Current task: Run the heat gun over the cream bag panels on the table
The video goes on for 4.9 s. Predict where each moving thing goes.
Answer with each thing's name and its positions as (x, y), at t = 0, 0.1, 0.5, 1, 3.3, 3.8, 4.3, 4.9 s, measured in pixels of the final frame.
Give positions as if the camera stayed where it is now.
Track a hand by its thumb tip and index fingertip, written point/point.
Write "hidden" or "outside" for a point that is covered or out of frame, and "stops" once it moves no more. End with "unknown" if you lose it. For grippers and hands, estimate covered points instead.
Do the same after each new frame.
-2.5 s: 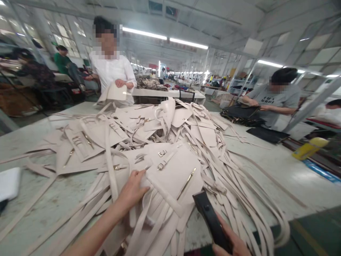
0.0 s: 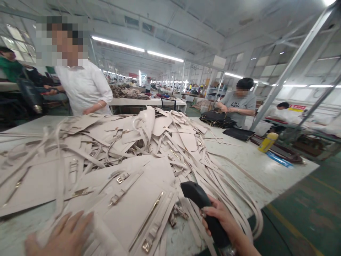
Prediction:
black heat gun with ribbed hose: (207, 212) (202, 213) (170, 204) (160, 175) outside (165, 250) (183, 235) (153, 240)
cream bag panel with straps and gold clasp: hidden hidden (114, 219) (114, 219) (87, 252) outside (114, 218) (102, 223)
right hand: (204, 210)/(199, 199) (201, 218)/(195, 202) (167, 206)/(161, 192) (154, 171)/(155, 167) outside unknown

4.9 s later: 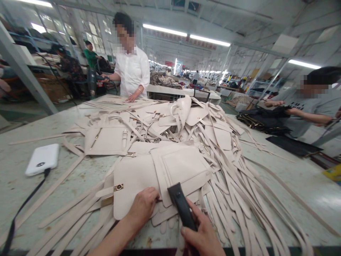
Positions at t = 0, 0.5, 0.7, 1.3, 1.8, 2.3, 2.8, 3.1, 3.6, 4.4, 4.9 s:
black heat gun with ribbed hose: (183, 210) (181, 204) (169, 185) (185, 201) (159, 173) (176, 193) (173, 187) (165, 187) (162, 186) (170, 195) (166, 194)
cream bag panel with straps and gold clasp: (160, 179) (147, 181) (147, 181) (147, 181) (138, 183) (141, 190) (149, 187) (149, 187) (147, 185) (152, 186) (151, 187)
left hand: (155, 197)/(158, 202) (155, 200)/(157, 205) (155, 200)/(157, 206) (161, 220)/(164, 216) (162, 221)/(168, 216) (168, 231)/(174, 223) (145, 164)/(147, 166) (145, 169)/(149, 163) (146, 169)/(149, 165) (154, 172)/(154, 170) (152, 173)/(154, 173)
right hand: (188, 234)/(184, 200) (180, 211)/(174, 189) (167, 187)/(163, 174) (182, 206)/(177, 181) (154, 172)/(150, 165) (172, 194)/(167, 174) (170, 194)/(167, 173) (160, 187)/(156, 169) (157, 187)/(154, 172) (173, 216)/(170, 188) (166, 202)/(162, 183)

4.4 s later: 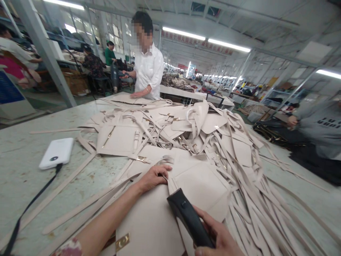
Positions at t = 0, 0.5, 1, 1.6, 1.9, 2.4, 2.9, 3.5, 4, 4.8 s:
black heat gun with ribbed hose: (190, 220) (184, 216) (195, 213) (187, 204) (183, 182) (234, 229) (231, 202) (228, 197) (242, 206) (200, 159)
cream bag panel with straps and gold clasp: (172, 207) (169, 206) (171, 207) (169, 198) (171, 196) (155, 184) (165, 185) (164, 188) stops
left hand: (168, 183)/(168, 181) (166, 184)/(167, 183) (171, 186)/(172, 186) (167, 174)/(170, 168) (168, 174)/(171, 165) (154, 166)/(156, 161) (204, 196)/(207, 178) (206, 209)/(210, 196) (207, 209)/(213, 202) unknown
right hand: (197, 254)/(188, 208) (186, 229)/(178, 199) (196, 237)/(194, 198) (188, 212)/(184, 187) (179, 184)/(176, 167) (240, 252)/(232, 215) (226, 197)/(221, 184) (224, 195)/(216, 182) (239, 202)/(233, 185) (196, 153)/(194, 150)

